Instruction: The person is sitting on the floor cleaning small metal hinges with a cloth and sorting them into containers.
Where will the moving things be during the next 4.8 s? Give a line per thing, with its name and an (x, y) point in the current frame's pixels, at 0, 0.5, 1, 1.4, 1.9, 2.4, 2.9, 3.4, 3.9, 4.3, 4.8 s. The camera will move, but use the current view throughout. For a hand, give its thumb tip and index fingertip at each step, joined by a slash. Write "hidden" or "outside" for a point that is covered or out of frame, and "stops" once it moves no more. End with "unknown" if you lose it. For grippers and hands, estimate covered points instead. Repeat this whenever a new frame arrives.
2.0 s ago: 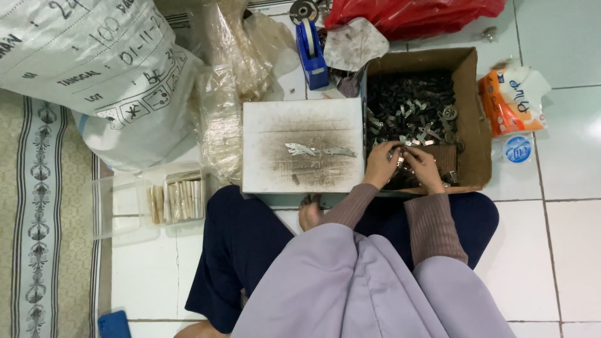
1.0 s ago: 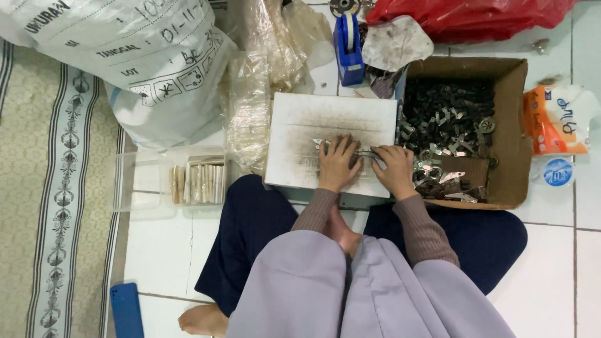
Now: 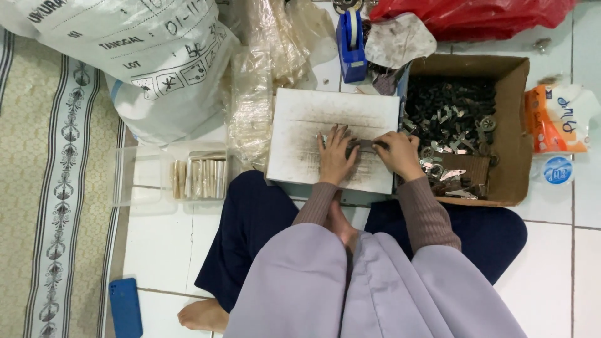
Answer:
flat silver metal hinge piece: hidden hidden hidden hidden hidden hidden hidden hidden hidden (447, 152) (432, 147)
left hand: (359, 146)/(354, 138) (364, 151)/(357, 138) (364, 148)/(360, 136) (428, 163)/(434, 151) (404, 166)/(413, 150) (421, 151)/(421, 145) (425, 138)/(420, 134) (417, 173)/(420, 146) (417, 162)/(421, 152) (441, 150)/(443, 140) (427, 150)/(432, 143)
right hand: (376, 147)/(375, 143) (376, 153)/(377, 142) (397, 144)/(404, 134) (425, 174)/(432, 162) (422, 173)/(430, 166) (428, 159)/(431, 158) (446, 148)/(451, 140) (451, 154)/(463, 143) (454, 146)/(461, 143) (439, 159)/(441, 153) (432, 158)/(432, 149)

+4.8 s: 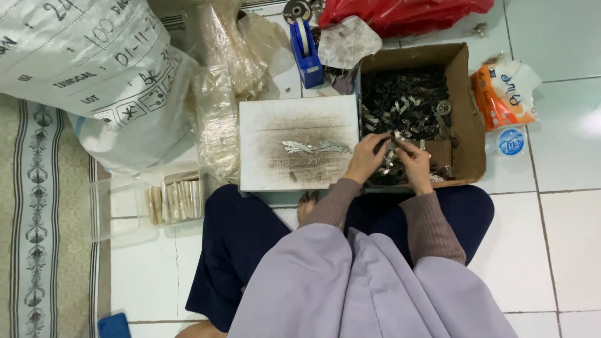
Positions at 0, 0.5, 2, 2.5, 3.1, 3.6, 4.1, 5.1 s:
flat silver metal hinge piece: (393, 139) (334, 144) hidden hidden hidden hidden hidden hidden
flat silver metal hinge piece: hidden hidden hidden hidden (416, 135) (407, 132) (411, 136) (332, 149)
left hand: (387, 142)/(391, 135) (329, 156)/(323, 141) (394, 169)/(390, 148) (393, 150)/(387, 136) (405, 140)/(404, 135) (397, 134)/(392, 132) (403, 137)/(401, 132) (313, 156)/(308, 144)
right hand: (395, 150)/(393, 141) (340, 149)/(337, 142) (428, 137)/(445, 120) (431, 133)/(426, 125) (417, 133)/(422, 135) (415, 136)/(420, 128) (417, 139)/(417, 132) (348, 151)/(347, 140)

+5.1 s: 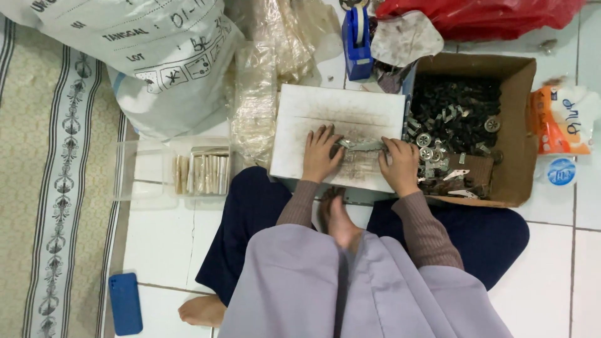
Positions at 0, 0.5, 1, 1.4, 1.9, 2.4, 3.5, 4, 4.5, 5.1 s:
clear plastic bag: hidden hidden hidden hidden hidden hidden (253, 116) (249, 112) (281, 140) (284, 148)
small bunch of silver metal hinges: (334, 139) (334, 140) (338, 140) (336, 141) (339, 140) (341, 140) (321, 156) stops
left hand: (344, 149)/(341, 136) (336, 140)/(334, 132) (336, 144)/(332, 133) (326, 138)/(323, 132) (338, 147)/(335, 139) (339, 146)/(340, 137) (256, 136)/(238, 128) (250, 137)/(246, 135) (276, 158)/(279, 158) (286, 146)/(256, 126)
right hand: (380, 149)/(383, 138) (378, 151)/(381, 139) (379, 151)/(378, 138) (379, 151)/(379, 138) (379, 151)/(379, 137) (377, 150)/(377, 137) (261, 145)/(253, 137) (256, 137)/(253, 125) (276, 107)/(290, 90) (296, 140)/(295, 136)

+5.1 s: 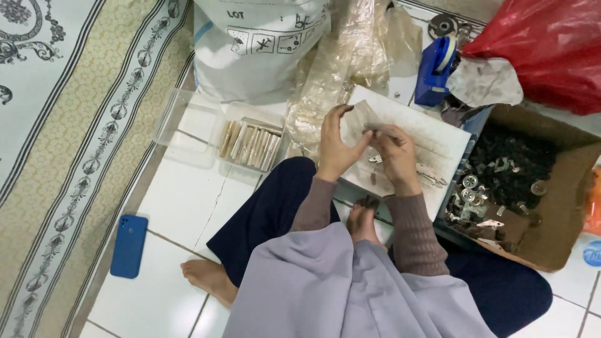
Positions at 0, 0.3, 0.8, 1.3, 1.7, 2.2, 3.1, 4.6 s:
clear plastic bag: (364, 136) (381, 155) (365, 147) (361, 154) (360, 149) (355, 148) (349, 145) (351, 144)
left hand: (372, 134)/(350, 106) (371, 145)/(369, 140) (322, 117)/(323, 114) (387, 174)/(378, 162) (368, 161)/(364, 161) (368, 159)/(366, 157) (341, 149)/(339, 147) (350, 152)/(349, 149)
right hand: (375, 133)/(376, 129) (414, 135)/(406, 137) (390, 166)/(386, 164) (382, 159)/(384, 148) (385, 161)/(384, 149) (372, 157)/(373, 161) (385, 165)/(382, 149) (383, 146)/(394, 142)

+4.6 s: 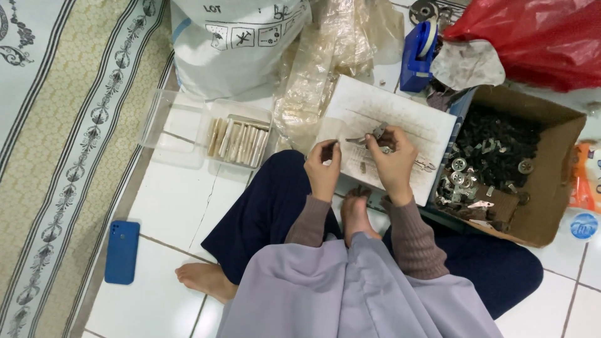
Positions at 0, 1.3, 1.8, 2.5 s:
clear plastic bag: (336, 136) (333, 112) (355, 128) (360, 129)
small bunch of silver metal hinges: (366, 139) (326, 119) (339, 136) (342, 138)
bunch of long silver metal hinges: (423, 163) (423, 163) (417, 156) (424, 127)
left hand: (336, 144)/(335, 141) (321, 101)/(321, 98) (393, 130)/(392, 125) (394, 143)/(391, 140)
right hand: (369, 136)/(379, 131) (391, 131)/(397, 107) (385, 152)/(390, 145) (420, 134)/(426, 134)

